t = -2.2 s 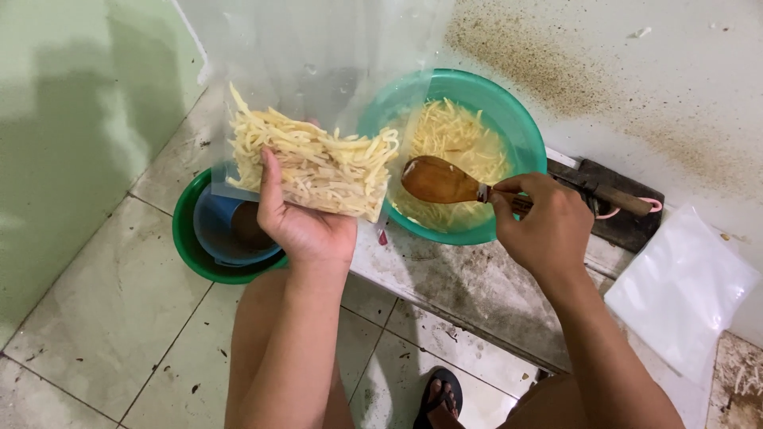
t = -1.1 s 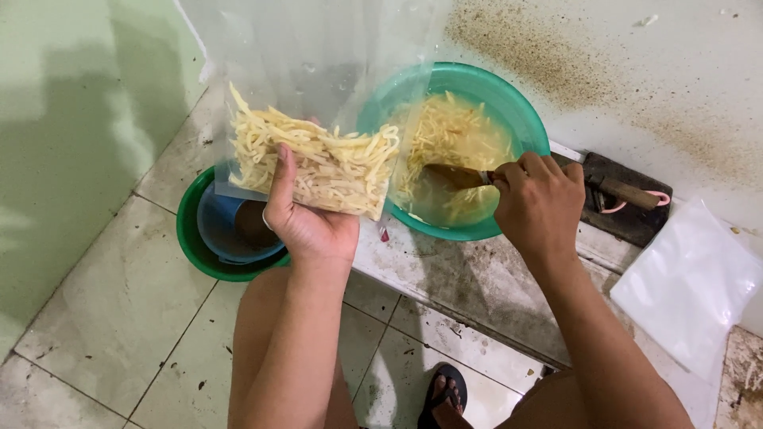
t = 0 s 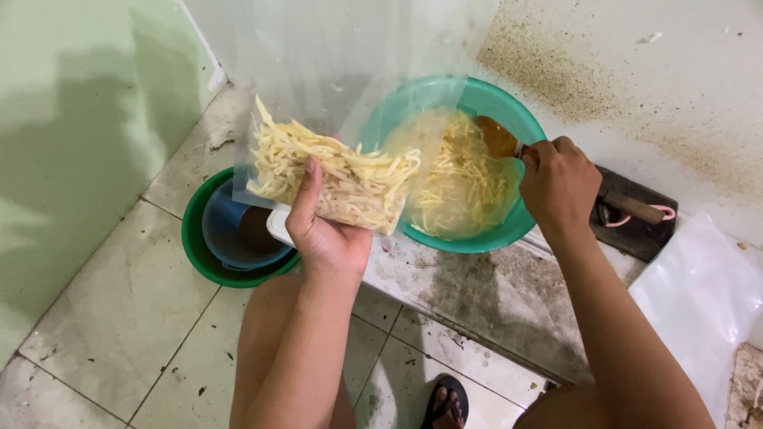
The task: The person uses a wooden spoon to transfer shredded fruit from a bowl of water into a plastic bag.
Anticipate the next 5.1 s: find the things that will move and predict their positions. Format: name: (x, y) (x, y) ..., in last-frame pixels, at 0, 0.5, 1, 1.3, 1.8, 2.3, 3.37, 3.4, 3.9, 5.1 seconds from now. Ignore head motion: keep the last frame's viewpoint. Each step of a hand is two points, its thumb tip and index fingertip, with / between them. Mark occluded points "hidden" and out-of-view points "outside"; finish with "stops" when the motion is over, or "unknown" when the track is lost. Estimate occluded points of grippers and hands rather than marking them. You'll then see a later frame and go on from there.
wooden spoon: (510, 145) (480, 166) (492, 188) (508, 192) (531, 190) (498, 200) (491, 206) (489, 207) (470, 196) (493, 198)
left hand: (307, 168)/(309, 143) (299, 158)/(293, 134) (301, 159)/(295, 134) (307, 165)/(305, 138) (319, 165)/(327, 144) (323, 166)/(332, 139) (323, 166)/(321, 138) stops
right hand: (531, 154)/(538, 152) (511, 168)/(511, 168) (527, 187)/(522, 185) (547, 189)/(542, 186) (565, 191)/(568, 188) (536, 193)/(534, 189) (518, 198)/(521, 200) (515, 199)/(518, 202) (495, 188)/(499, 189) (524, 185)/(528, 188)

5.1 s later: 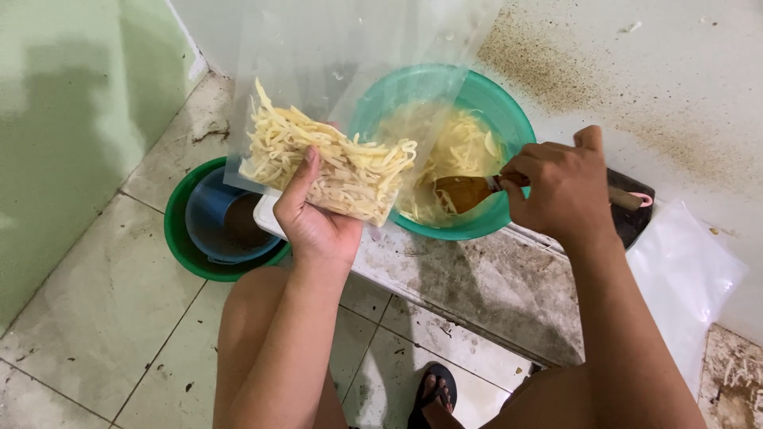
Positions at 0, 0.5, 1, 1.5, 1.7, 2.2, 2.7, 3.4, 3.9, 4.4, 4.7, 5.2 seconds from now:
clear plastic bag of shredded fruit: (340, 125) (336, 124) (336, 124) (336, 125) (334, 125) (336, 125) (335, 126) (347, 123) (349, 125) (348, 127) (339, 126) (356, 142)
wooden spoon: (479, 187) (461, 188) (466, 188) (467, 187) (474, 179) (464, 188) (469, 189) (477, 187) (470, 189) (503, 169) (478, 187) (513, 162)
left hand: (307, 158)/(302, 133) (304, 156)/(301, 129) (306, 158)/(303, 131) (304, 157)/(300, 129) (303, 157)/(300, 129) (306, 157)/(300, 130) (304, 157)/(299, 130) (312, 155)/(309, 129) (313, 154)/(309, 126) (308, 162)/(312, 142) (300, 160)/(305, 141) (316, 173)/(319, 147)
right hand: (509, 174)/(513, 177) (489, 183)/(489, 179) (493, 184)/(494, 177) (498, 184)/(490, 179) (507, 177)/(501, 171) (489, 181)/(492, 178) (493, 180)/(496, 178) (505, 182)/(507, 175) (499, 183)/(500, 178) (533, 162)/(536, 164) (512, 178)/(510, 179) (544, 166)/(542, 155)

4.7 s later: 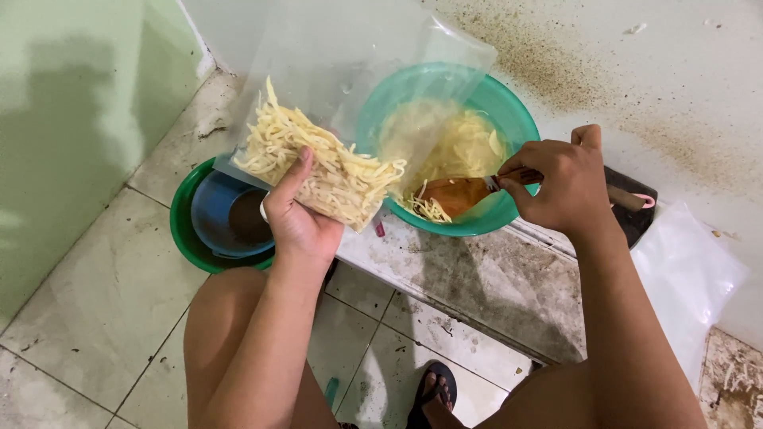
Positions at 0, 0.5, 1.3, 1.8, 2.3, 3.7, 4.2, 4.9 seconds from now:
clear plastic bag of shredded fruit: (341, 126) (357, 143) (389, 158) (336, 124) (351, 129) stops
wooden spoon: (477, 188) (512, 164) (595, 106) (487, 182) (474, 195) (482, 182) (473, 191) (475, 192)
left hand: (303, 159)/(308, 141) (318, 172)/(321, 147) (341, 181)/(343, 162) (292, 160)/(303, 135) (304, 157)/(302, 131) stops
right hand: (510, 179)/(508, 181) (542, 169)/(540, 157) (644, 117)/(645, 107) (519, 173)/(522, 175) (502, 188)/(503, 181) (512, 183)/(510, 177) (498, 180)/(502, 179) (499, 179)/(502, 180)

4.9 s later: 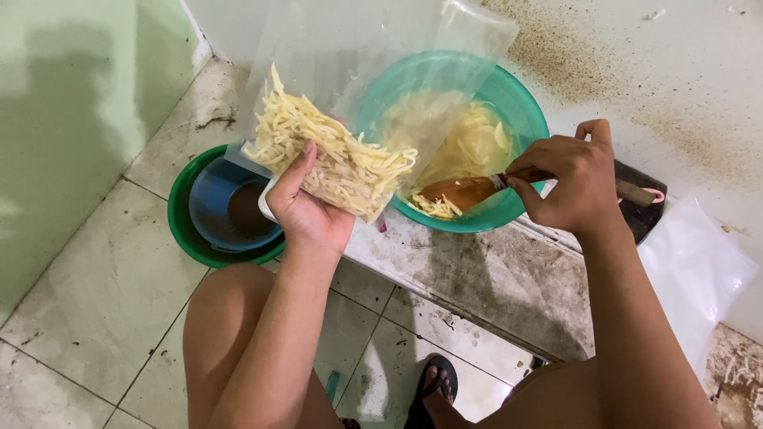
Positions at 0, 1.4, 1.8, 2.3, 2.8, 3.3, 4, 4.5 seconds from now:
clear plastic bag of shredded fruit: (353, 119) (353, 120) (343, 121) (369, 133) (323, 115) (335, 116) (354, 130) (412, 162)
wooden spoon: (484, 186) (503, 187) (510, 179) (611, 107) (492, 168) (476, 180) (566, 126) (639, 94)
left hand: (307, 149)/(299, 120) (311, 155)/(317, 125) (302, 158)/(309, 130) (316, 166)/(330, 144) (263, 147)/(270, 120) (277, 148)/(282, 123) (296, 159)/(313, 136) (351, 174)/(369, 157)
right hand: (510, 172)/(514, 173) (533, 179)/(532, 175) (539, 176)/(540, 166) (658, 112)/(657, 111) (524, 162)/(525, 155) (503, 170)/(510, 168) (603, 122)/(614, 121) (701, 102)/(703, 100)

